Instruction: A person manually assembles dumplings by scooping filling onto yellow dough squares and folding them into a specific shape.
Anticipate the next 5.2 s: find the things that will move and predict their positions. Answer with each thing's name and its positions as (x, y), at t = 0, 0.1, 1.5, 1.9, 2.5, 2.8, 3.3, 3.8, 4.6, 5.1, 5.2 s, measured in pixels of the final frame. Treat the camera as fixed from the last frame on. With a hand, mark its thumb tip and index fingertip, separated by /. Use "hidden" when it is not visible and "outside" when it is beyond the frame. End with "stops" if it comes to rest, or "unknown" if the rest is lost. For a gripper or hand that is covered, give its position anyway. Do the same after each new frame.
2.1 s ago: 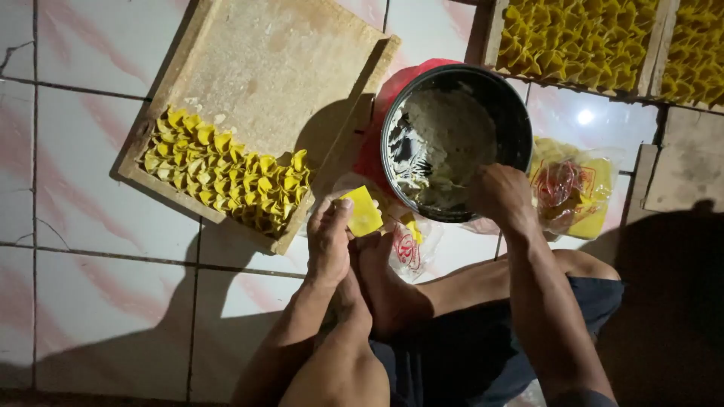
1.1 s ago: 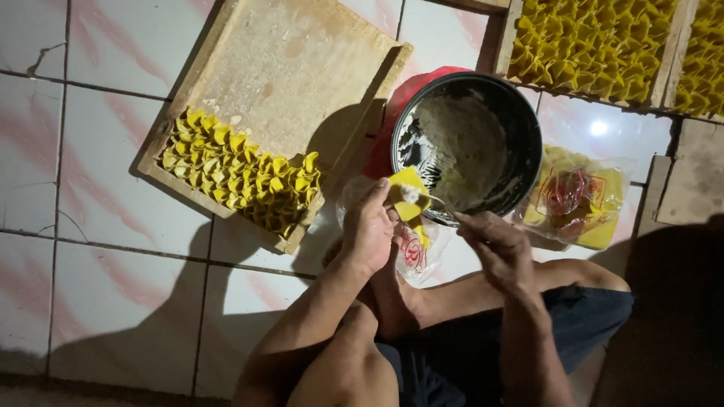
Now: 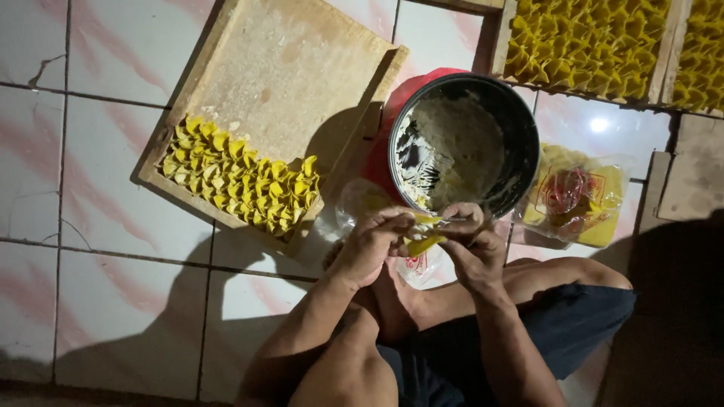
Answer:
metal fork: (486, 215) (494, 209) (489, 219) (478, 214) (466, 196) (457, 194) (499, 193) (499, 192) (502, 182) (437, 216) (448, 204)
yellow dough square: (421, 234) (424, 234) (428, 237) (419, 236) (421, 233) (420, 238) (325, 159) (325, 162) stops
yellow dough square: hidden hidden hidden hidden hidden hidden hidden hidden (379, 219) (402, 241) (398, 242)
left hand: (413, 218)/(424, 215) (423, 222)/(436, 223) (429, 240)/(421, 249) (414, 240)/(413, 230) (410, 240)/(418, 211) (408, 246)/(420, 242) (327, 165)/(329, 159) (324, 168)/(327, 167) (365, 203)/(373, 207) (408, 246)/(409, 226) (395, 237)/(397, 231)
right hand: (434, 240)/(438, 230) (439, 232)/(444, 225) (434, 239)/(452, 226) (442, 231)/(450, 209) (431, 232)/(429, 226) (426, 236)/(424, 227) (462, 226)/(461, 214) (462, 227)/(460, 214) (491, 225)/(491, 208) (419, 246)/(426, 233) (445, 236)/(449, 212)

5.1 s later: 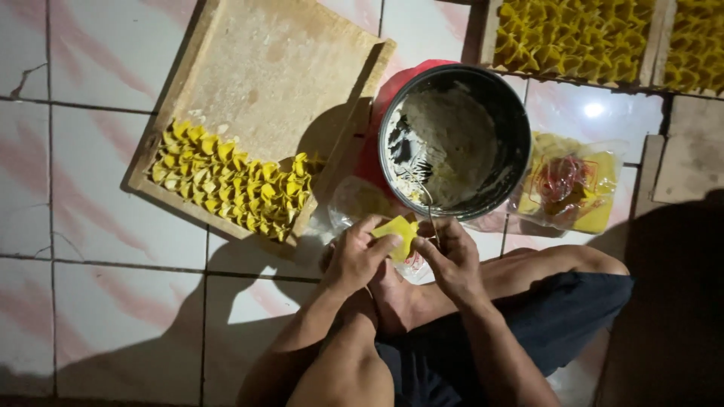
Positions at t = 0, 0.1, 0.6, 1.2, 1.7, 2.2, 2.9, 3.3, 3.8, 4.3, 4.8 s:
metal fork: (430, 209) (440, 196) (470, 181) (446, 180) (453, 184) (451, 191) (419, 203) (439, 202) (481, 204) (498, 194) (489, 213)
yellow dough square: (396, 236) (392, 237) (376, 220) (375, 211) (375, 207) (387, 187) (392, 187) (386, 190) (420, 224) (432, 214) (436, 222)
left hand: (402, 241)/(402, 221) (388, 232)/(391, 226) (365, 206)/(374, 205) (363, 194)/(375, 196) (365, 184)/(375, 200) (368, 174)/(369, 188) (362, 170)/(358, 186) (356, 166)/(356, 183) (419, 205)/(423, 206) (435, 235)/(421, 211) (426, 225)/(431, 224)
right hand: (413, 240)/(419, 227) (438, 229)/(442, 204) (491, 198)/(496, 207) (466, 198)/(479, 190) (465, 191)/(472, 192) (501, 220)/(475, 197) (440, 227)/(440, 213) (461, 231)/(458, 215) (430, 228)/(434, 217) (448, 216)/(461, 197) (435, 228)/(446, 220)

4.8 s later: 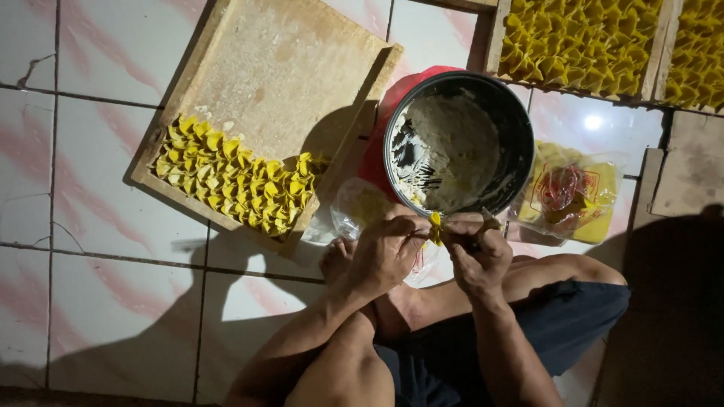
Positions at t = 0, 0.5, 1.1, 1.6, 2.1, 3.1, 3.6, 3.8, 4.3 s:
metal fork: (489, 219) (479, 207) (462, 205) (455, 194) (446, 190) (496, 181) (495, 185) (498, 183) (497, 179)
yellow dough square: (436, 227) (429, 234) (420, 236) (419, 228) (421, 234) (285, 161) hidden hidden hidden
left hand: (425, 230)/(431, 229) (423, 235)/(426, 233) (413, 241)/(416, 238) (409, 229)/(407, 220) (411, 241)/(422, 234) (281, 161)/(283, 156) (346, 197)/(346, 195) (372, 220)/(368, 231) (373, 214)/(370, 216)
right hand: (434, 232)/(446, 225) (434, 234)/(451, 212) (428, 234)/(454, 199) (423, 225)/(423, 217) (430, 230)/(430, 226) (467, 215)/(464, 205) (468, 215)/(467, 205) (471, 218)/(470, 208) (487, 213)/(485, 202)

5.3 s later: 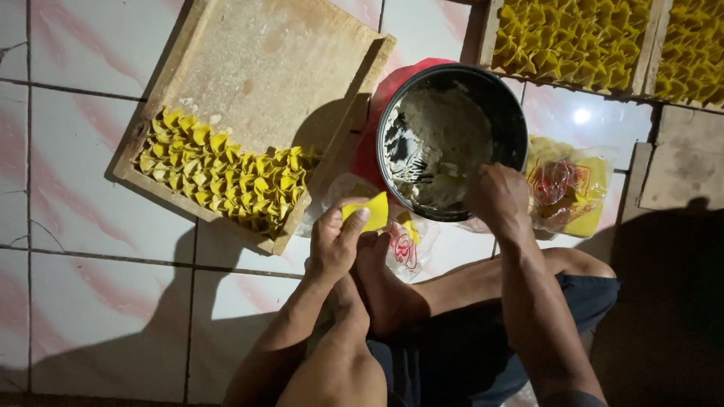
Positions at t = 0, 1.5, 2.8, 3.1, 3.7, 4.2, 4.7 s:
metal fork: (455, 176) (452, 187) (422, 201) (450, 194) (449, 196) (474, 186) (502, 194)
yellow dough square: (368, 213) (367, 182) (396, 181) (379, 177) (395, 190) (416, 215) (439, 217)
left hand: (363, 211)/(368, 200) (341, 171)/(343, 172) (367, 173)/(373, 180) (353, 164)/(363, 174) (375, 186)/(380, 182) (413, 197)/(423, 203) (428, 228)/(427, 214)
right hand: (477, 190)/(480, 199) (487, 206)/(478, 199) (440, 227)/(435, 212) (465, 237)/(462, 216) (454, 222)/(446, 212) (429, 212)/(435, 210) (454, 215)/(454, 205)

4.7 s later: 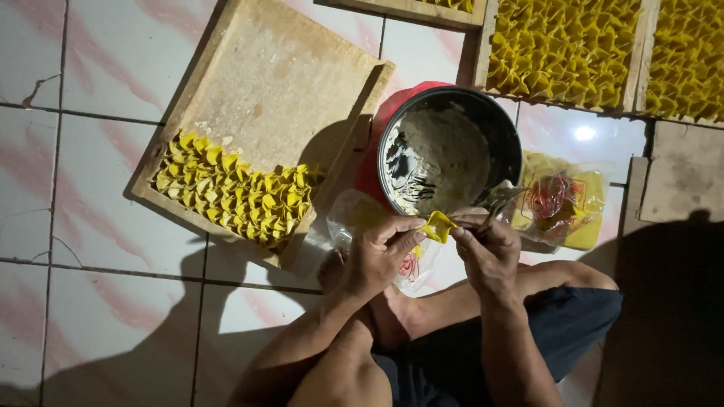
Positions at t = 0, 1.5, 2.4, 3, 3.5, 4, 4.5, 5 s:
metal fork: (498, 203) (457, 190) (459, 207) (490, 180) stops
yellow dough square: (438, 226) (418, 236) (426, 241) (269, 158) (272, 160) (275, 165) hidden hidden
left hand: (428, 236)/(426, 223) (412, 237)/(416, 215) (413, 244)/(430, 242) (265, 167)/(265, 156) (272, 165)/(269, 156) (275, 173)/(271, 164) (340, 190)/(325, 177) (363, 231)/(362, 240)
right hand: (452, 225)/(453, 215) (428, 236)/(445, 200) (427, 231)/(428, 226) (465, 211)/(468, 222) (467, 211)/(467, 211) (466, 211)/(466, 208) (467, 213)/(467, 215) (466, 211)/(467, 218)

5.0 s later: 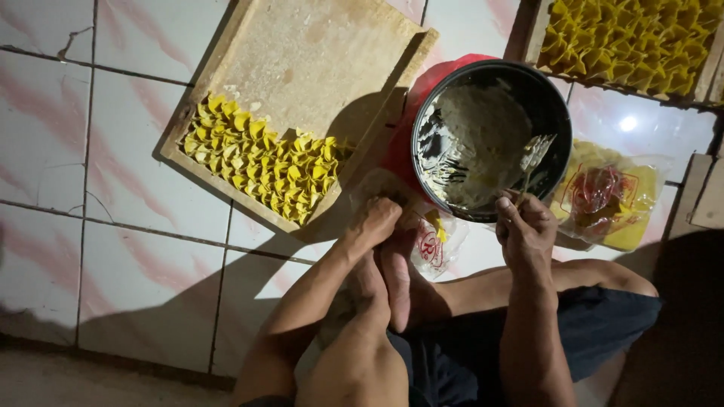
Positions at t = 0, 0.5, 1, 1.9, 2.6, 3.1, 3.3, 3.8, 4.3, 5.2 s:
metal fork: (531, 165) (526, 164) (512, 155) (486, 168) (451, 183) (465, 181) (457, 185) (477, 203) (482, 160) (437, 194)
yellow dough square: hidden (398, 204) (385, 203) (386, 198) (433, 167) (437, 175) (436, 180) (418, 170) (409, 174) (422, 177)
left hand: (388, 212)/(385, 221) (395, 204)/(391, 206) (366, 189)/(373, 183) (371, 182)/(383, 185) (406, 147)/(426, 148) (415, 153)/(428, 163) (416, 159)/(428, 162) (398, 153)/(414, 161) (393, 152)/(404, 159) (396, 159)/(403, 166)
right hand: (502, 199)/(503, 206) (500, 200)/(500, 199) (516, 198)/(514, 177) (499, 172)/(498, 167) (465, 225)/(471, 208) (487, 222)/(483, 205) (475, 222)/(471, 208) (506, 241)/(497, 223) (498, 183)/(499, 185) (454, 230)/(457, 216)

